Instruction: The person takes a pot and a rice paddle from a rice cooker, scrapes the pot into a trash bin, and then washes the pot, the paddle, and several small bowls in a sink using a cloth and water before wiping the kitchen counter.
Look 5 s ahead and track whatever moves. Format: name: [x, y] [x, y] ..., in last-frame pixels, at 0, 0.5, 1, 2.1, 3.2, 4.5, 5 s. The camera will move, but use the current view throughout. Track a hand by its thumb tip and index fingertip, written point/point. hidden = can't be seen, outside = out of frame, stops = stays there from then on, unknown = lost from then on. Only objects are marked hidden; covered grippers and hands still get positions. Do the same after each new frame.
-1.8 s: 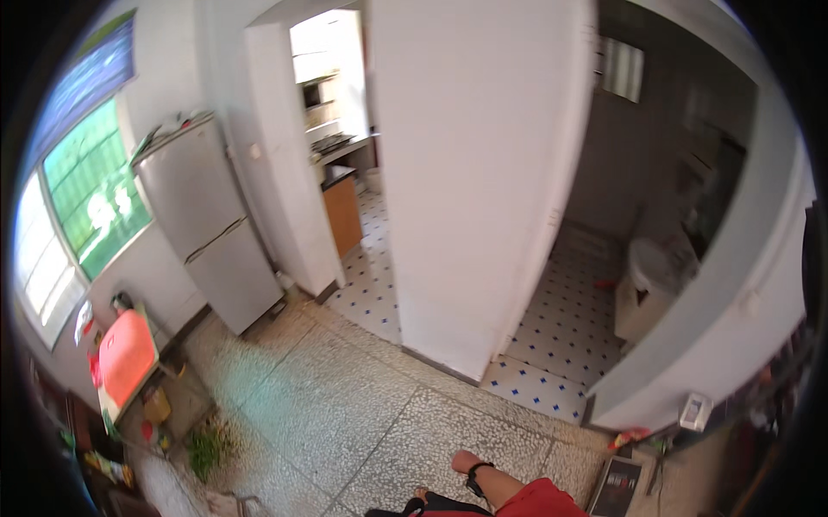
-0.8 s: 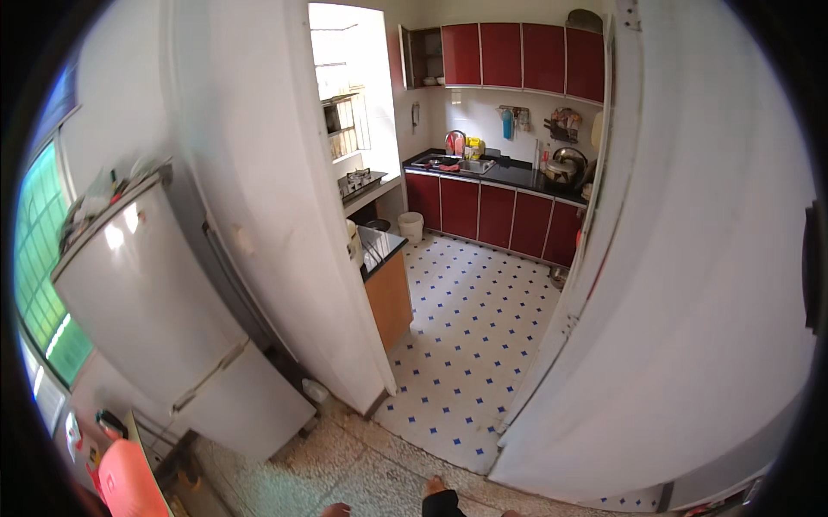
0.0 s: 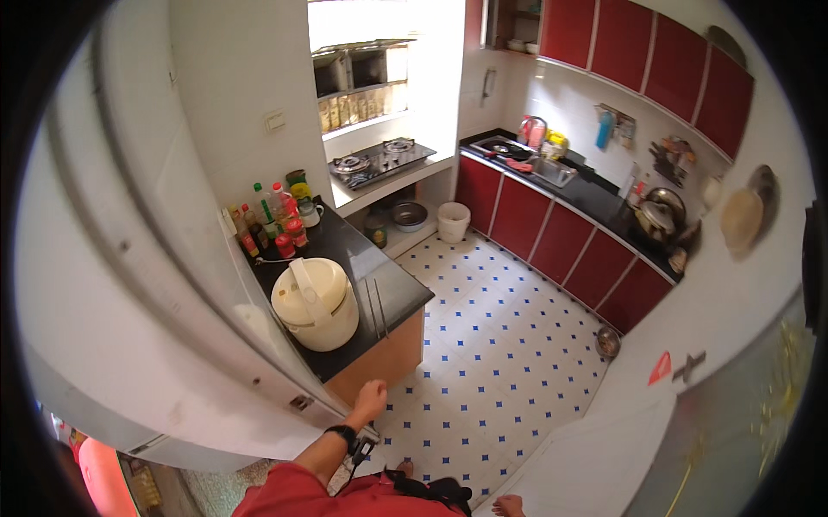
pair of dark chopsticks: [376, 308] [388, 296] [436, 230] [512, 138] hidden hidden hidden
cream rice cooker lid: [308, 290] [308, 290] [308, 290] [308, 290] [308, 290] [300, 247] [288, 234]
left hand: [390, 388]/[388, 384] [392, 323]/[378, 320] [432, 260]/[436, 262] [477, 176]/[475, 182] [505, 265]/[502, 271] [456, 325]/[453, 332] [359, 349]/[354, 352]
right hand: [500, 500]/[499, 502] [557, 426]/[559, 429] [504, 257]/[502, 261] [515, 146]/[514, 147] [460, 202]/[460, 205] [301, 233]/[287, 234] [343, 248]/[339, 249]

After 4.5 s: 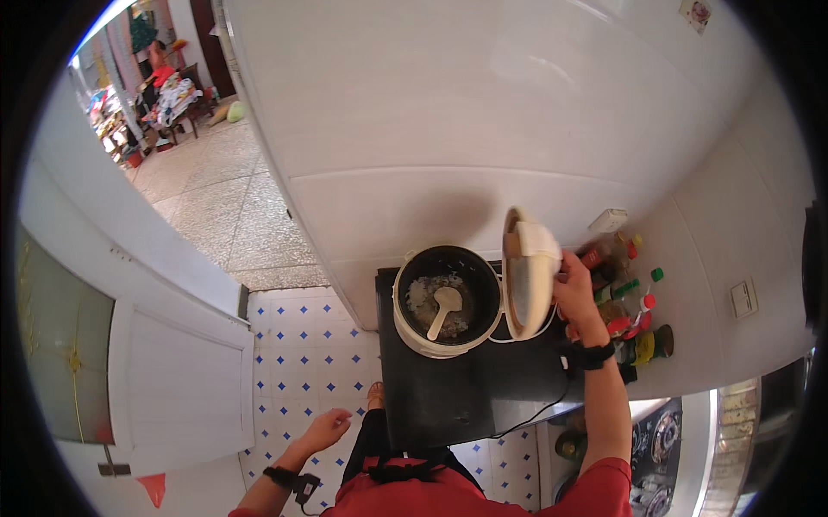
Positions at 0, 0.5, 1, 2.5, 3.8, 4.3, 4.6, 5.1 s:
cream rice cooker lid: [528, 274] [558, 258] stops
dark inner rice cooker pot: [448, 296] [448, 296] [448, 288] [487, 454] [529, 449] [537, 457] [530, 471] outside
cream plastic rice paddle: [444, 309] [444, 309] [446, 301] [476, 477] [511, 463] [559, 455] [508, 472] outside
left hand: [348, 423]/[348, 418] [371, 298]/[375, 293] [403, 275]/[399, 267] [442, 478]/[456, 434] [494, 464]/[512, 419] [506, 464]/[532, 427] [504, 475]/[530, 440] outside/[561, 503]
right hand: [543, 276]/[546, 254] [521, 348]/[524, 344] [475, 318]/[484, 318] outside/[507, 498] [512, 512]/[529, 490] [549, 502]/[569, 483] [505, 516]/[523, 495] outside

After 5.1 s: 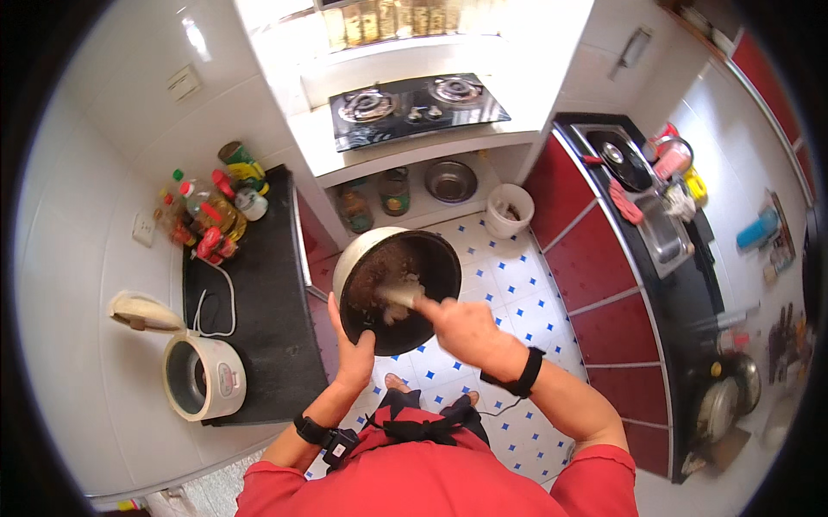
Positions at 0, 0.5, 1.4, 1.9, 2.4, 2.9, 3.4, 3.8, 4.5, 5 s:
dark inner rice cooker pot: [397, 291] [579, 303] [660, 350] [641, 395] [629, 404] [631, 410] [638, 410] [676, 403] [682, 384] [688, 387]
cream plastic rice paddle: [404, 296] [561, 319] [669, 354] [650, 446] [614, 452] [612, 461] [650, 457] [673, 409] [694, 369] [701, 398]
left hand: [368, 335]/[332, 292] [548, 331]/[538, 280] [650, 341]/[654, 322] [639, 386]/[640, 373] [630, 404]/[628, 397] [631, 409]/[630, 407] [636, 405]/[638, 387] [667, 392]/[682, 370] [671, 378]/[676, 356] [676, 390]/[678, 375]
right hand: [442, 322]/[422, 302] [569, 352]/[564, 328] [664, 375]/[664, 363] [642, 453]/[645, 452] [607, 457]/[610, 457] [609, 461]/[613, 461] [643, 467]/[646, 464] [666, 430]/[671, 421] [693, 385]/[689, 376] [698, 417]/[696, 408]

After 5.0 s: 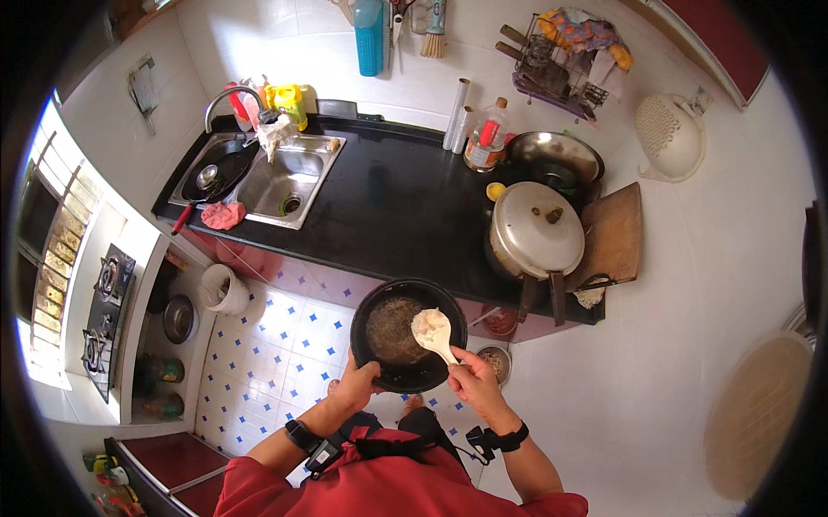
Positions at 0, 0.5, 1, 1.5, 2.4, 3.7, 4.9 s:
dark inner rice cooker pot: [409, 335] [375, 353] [191, 350] [157, 247] [197, 155] [209, 147] [213, 158]
cream plastic rice paddle: [436, 336] [372, 354] [196, 351] [161, 246] [198, 156] [210, 150] [212, 158]
left hand: [377, 372]/[376, 342] [349, 387]/[349, 362] [189, 384]/[203, 383] [148, 274]/[159, 271] [180, 167]/[188, 168] [194, 162]/[202, 164] [195, 171]/[204, 172]
right hand: [453, 367]/[448, 348] [386, 366]/[386, 349] [270, 307]/[267, 306] [222, 221]/[221, 222] [240, 141]/[243, 141] [237, 168]/[239, 167] [233, 165]/[235, 165]

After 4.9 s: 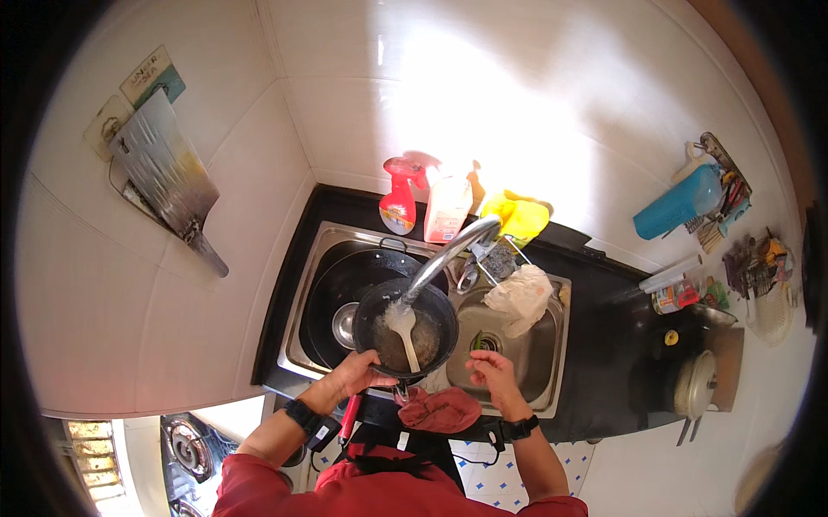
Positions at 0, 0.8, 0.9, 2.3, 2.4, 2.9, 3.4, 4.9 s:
cream plastic rice paddle: [404, 330] [383, 331] [390, 342] hidden hidden hidden hidden hidden
left hand: [380, 360]/[392, 355] [380, 367]/[374, 353] [388, 379]/[377, 366] outside outside outside outside outside
right hand: [477, 363]/[473, 356] [460, 335]/[452, 304] [465, 340]/[457, 315] unknown

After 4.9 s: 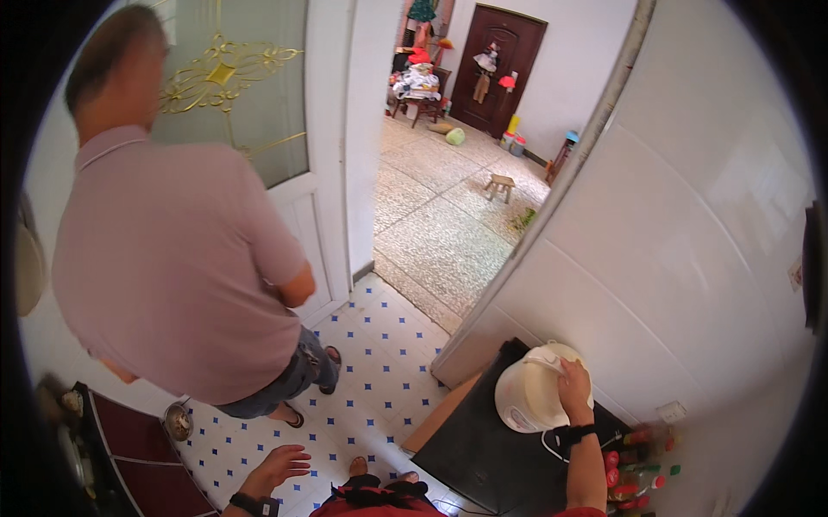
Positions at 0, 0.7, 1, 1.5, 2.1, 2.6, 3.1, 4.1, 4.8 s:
cream rice cooker lid: [554, 376] [562, 389] [565, 392] [565, 392] [565, 392] [565, 392] hidden hidden hidden
left hand: [296, 450]/[301, 449] [266, 442]/[277, 444] [259, 462]/[265, 459] [281, 481]/[289, 487] [249, 513]/[257, 515] [224, 435]/[228, 435] [227, 435]/[231, 436] outside outside
right hand: [562, 379]/[562, 361] [520, 425]/[518, 408] [514, 424]/[513, 416] [433, 481]/[432, 480] [380, 453]/[392, 463] [335, 393]/[346, 404] [354, 365]/[361, 369] outside unknown

